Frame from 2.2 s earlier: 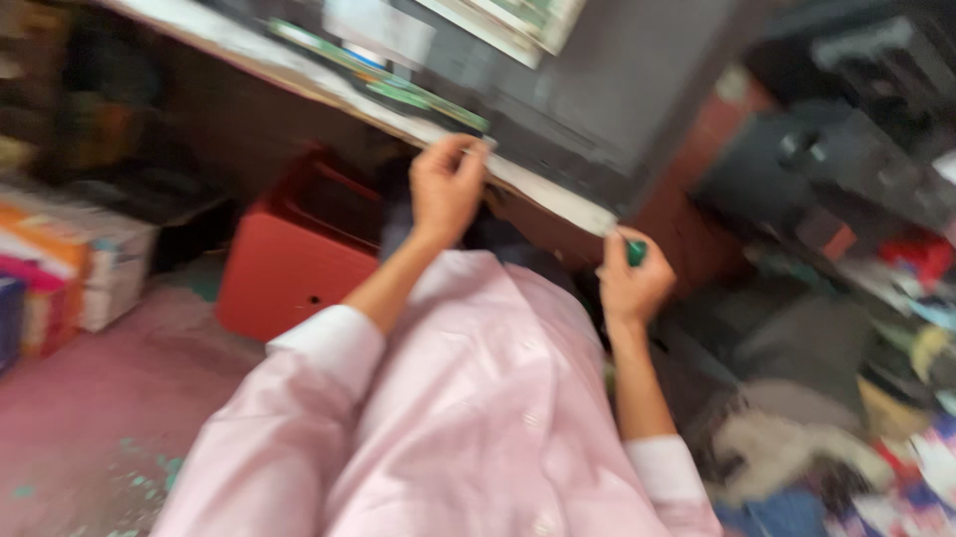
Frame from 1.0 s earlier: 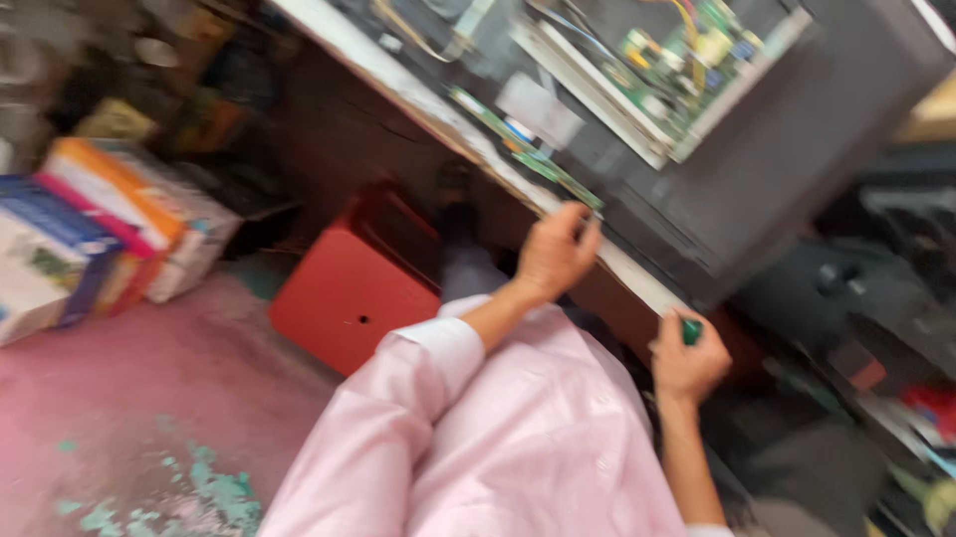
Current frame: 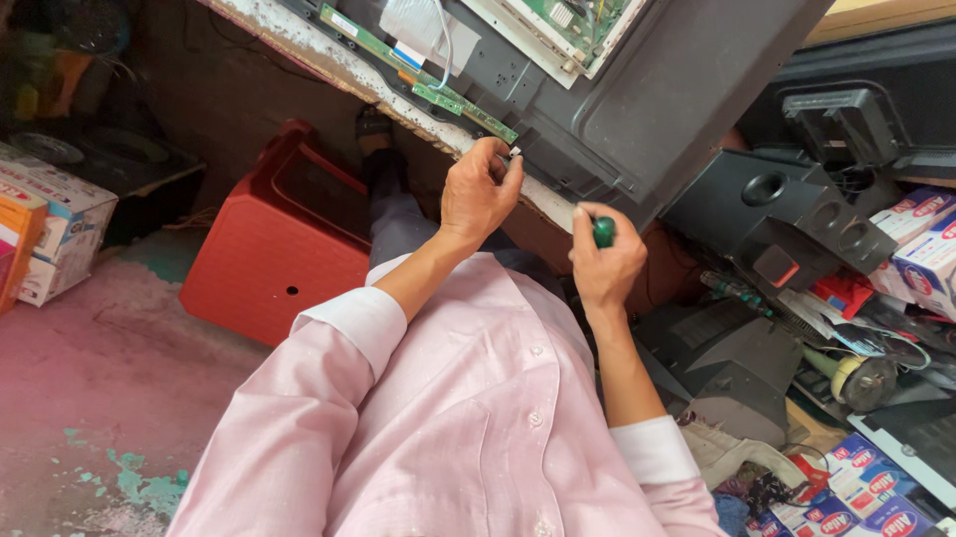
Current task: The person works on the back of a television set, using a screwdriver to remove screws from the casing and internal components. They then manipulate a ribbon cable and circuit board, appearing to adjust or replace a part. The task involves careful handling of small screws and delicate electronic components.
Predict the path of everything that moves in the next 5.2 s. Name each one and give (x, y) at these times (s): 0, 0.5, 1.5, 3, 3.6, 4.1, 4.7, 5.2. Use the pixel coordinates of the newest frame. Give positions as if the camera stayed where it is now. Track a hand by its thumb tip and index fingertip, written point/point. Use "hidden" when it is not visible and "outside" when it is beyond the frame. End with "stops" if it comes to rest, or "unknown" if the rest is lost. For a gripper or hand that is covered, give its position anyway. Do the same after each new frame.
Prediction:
green-handled screwdriver: (602, 231) (557, 171) (554, 180) (552, 197) (552, 204) (532, 186) (544, 190) (536, 199)
left hand: (520, 160)/(505, 154) (525, 159)/(509, 155) (525, 165)/(510, 159) (512, 165)/(506, 154) (502, 171)/(500, 158) stops
right hand: (581, 210)/(583, 206) (533, 155)/(538, 153) (531, 160)/(537, 152) (534, 179)/(539, 175) (535, 184)/(541, 183) (517, 166)/(522, 159) (525, 166)/(530, 159) (518, 177)/(526, 172)

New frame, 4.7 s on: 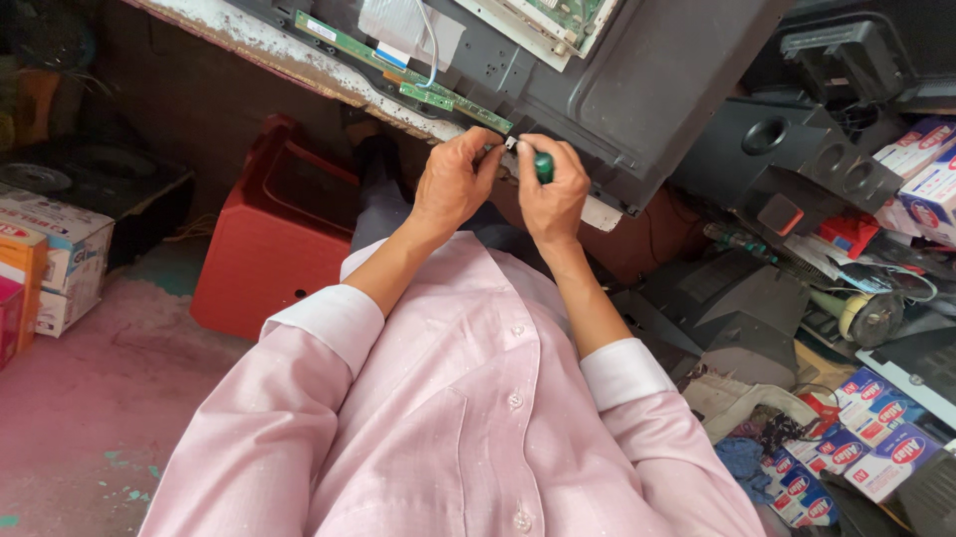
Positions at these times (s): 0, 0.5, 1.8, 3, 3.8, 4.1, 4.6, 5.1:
green-handled screwdriver: (544, 167) (537, 177) (536, 201) (584, 264) (608, 270) (608, 260) (567, 214) (564, 214)
small metal clip: (511, 142) (509, 144) (496, 155) (488, 159) (536, 186) (536, 186) (542, 188) (545, 189)
left hand: (501, 149)/(496, 138) (499, 152)/(495, 142) (485, 173)/(486, 151) (493, 163)/(482, 162) (542, 193)/(526, 193) (541, 200)/(528, 186) stops
right hand: (522, 143)/(526, 136) (516, 155)/(523, 149) (518, 182)/(523, 179) (572, 247)/(576, 247) (595, 253)/(598, 252) (594, 240)/(598, 238) (551, 196)/(556, 191) (547, 197)/(554, 192)

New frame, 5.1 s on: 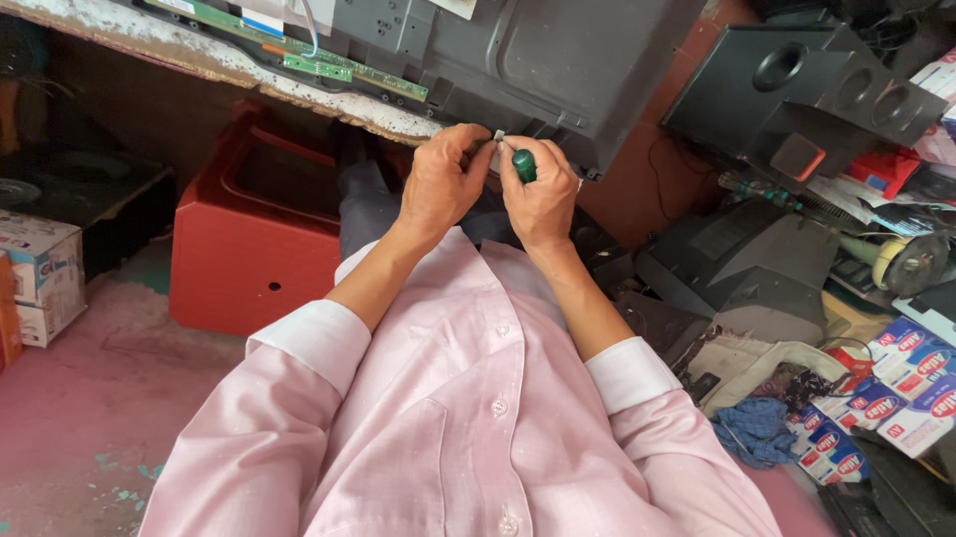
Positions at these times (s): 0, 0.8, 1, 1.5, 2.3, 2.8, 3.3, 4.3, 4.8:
green-handled screwdriver: (524, 164) (507, 158) (505, 159) (499, 155) (595, 177) (563, 192) (554, 187) (534, 182) (531, 178)
right hand: (502, 145)/(509, 139) (493, 148)/(504, 145) (493, 152)/(503, 144) (489, 152)/(509, 150) (575, 168)/(585, 143) (558, 205)/(584, 186) (540, 195)/(572, 179) (528, 202)/(567, 176) (529, 206)/(564, 207)

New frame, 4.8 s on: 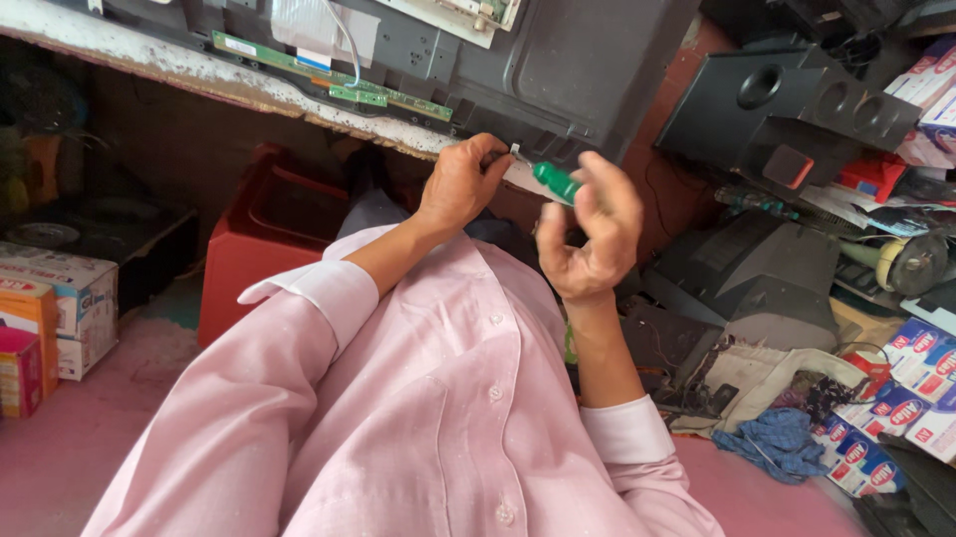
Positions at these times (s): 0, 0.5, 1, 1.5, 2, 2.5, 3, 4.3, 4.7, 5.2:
green-handled screwdriver: (551, 178) (559, 181) (556, 177) (560, 171) (555, 171) (557, 180) (554, 178) (561, 149) (424, 143) (407, 124)
left hand: (509, 159)/(503, 152) (511, 158)/(504, 150) (511, 160)/(504, 152) (512, 158)/(505, 150) (513, 160)/(507, 153) (499, 180)/(509, 150) (450, 193)/(463, 178) (344, 92)/(346, 100) (335, 105)/(338, 110) (333, 97)/(335, 98)
right hand: (550, 204)/(583, 200) (558, 185)/(595, 205) (564, 184)/(594, 206) (568, 189)/(596, 204) (564, 182)/(594, 201) (571, 178)/(597, 206) (580, 185)/(591, 201) (574, 150)/(609, 127) (396, 132)/(404, 132) (378, 110)/(382, 116)

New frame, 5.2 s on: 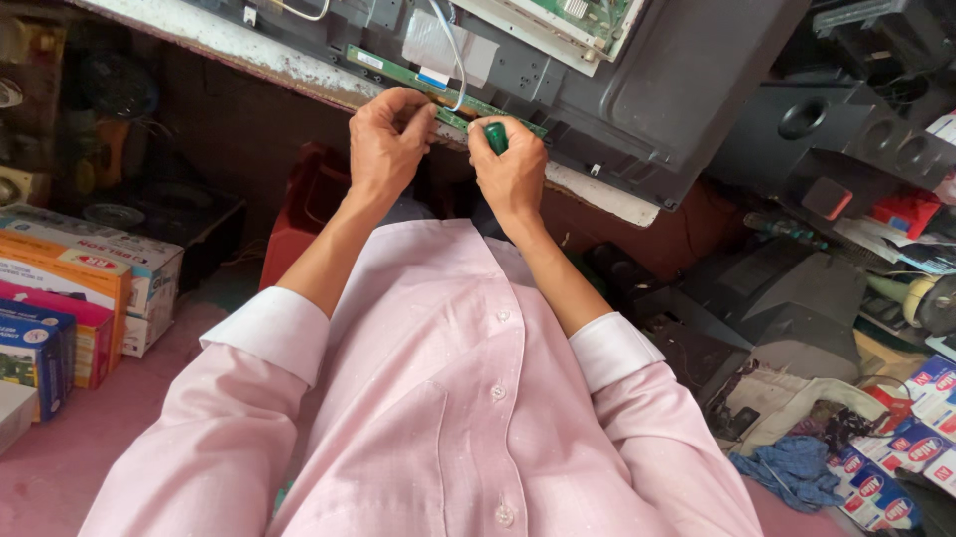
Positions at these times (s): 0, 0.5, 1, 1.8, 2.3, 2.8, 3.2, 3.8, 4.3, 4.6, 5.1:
green-handled screwdriver: (496, 137) (497, 137) (498, 136) (483, 162) (543, 160) (565, 129) (593, 101) (570, 123) (605, 110) (626, 105) (584, 140)
left hand: (431, 108)/(432, 109) (428, 105)/(424, 107) (429, 106)/(422, 109) (421, 99)/(420, 97) (403, 101)/(402, 91) outside outside outside unknown
right hand: (472, 123)/(473, 128) (472, 121)/(474, 130) (471, 119)/(475, 133) (464, 151)/(469, 114) (525, 163)/(521, 131) (573, 89)/(564, 49) (587, 72)/(576, 41) (570, 90)/(567, 66) (580, 102)/(609, 74) (596, 105)/(623, 79) (580, 143)/(646, 105)

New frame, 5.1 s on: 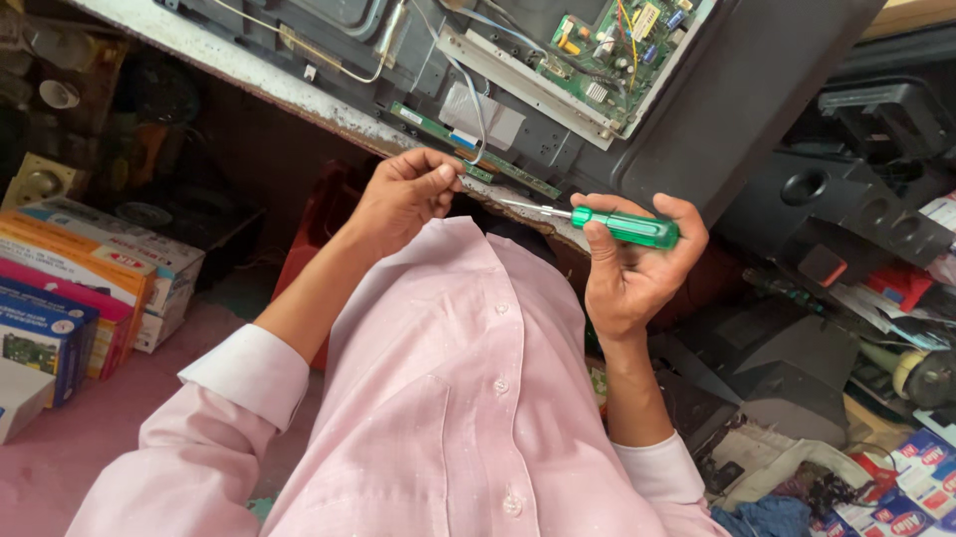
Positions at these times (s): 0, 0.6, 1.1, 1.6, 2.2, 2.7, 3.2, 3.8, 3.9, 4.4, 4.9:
green-handled screwdriver: (595, 221) (573, 221) (565, 228) (572, 212) (545, 200) (526, 197) (516, 191) (511, 197) (509, 192) stops
small dark screw: (457, 176) (478, 204) (484, 217) (498, 189) hidden hidden hidden hidden hidden hidden hidden
left hand: (449, 167)/(454, 167) (469, 203)/(468, 201) (478, 213)/(477, 213) (469, 177)/(465, 167) (475, 170)/(471, 163) (474, 170)/(472, 162) (473, 173)/(473, 163) (458, 211)/(475, 160) (457, 211)/(475, 159) (455, 213)/(472, 158) (448, 202)/(471, 158)
right hand: (590, 223)/(654, 198) (571, 223)/(626, 201) (565, 231)/(619, 202) (565, 217)/(610, 203) (536, 205)/(575, 191) (514, 204)/(548, 185) (509, 204)/(538, 165) (510, 212)/(528, 176) (516, 215)/(530, 176) (515, 207)/(531, 179) (505, 200)/(533, 208)

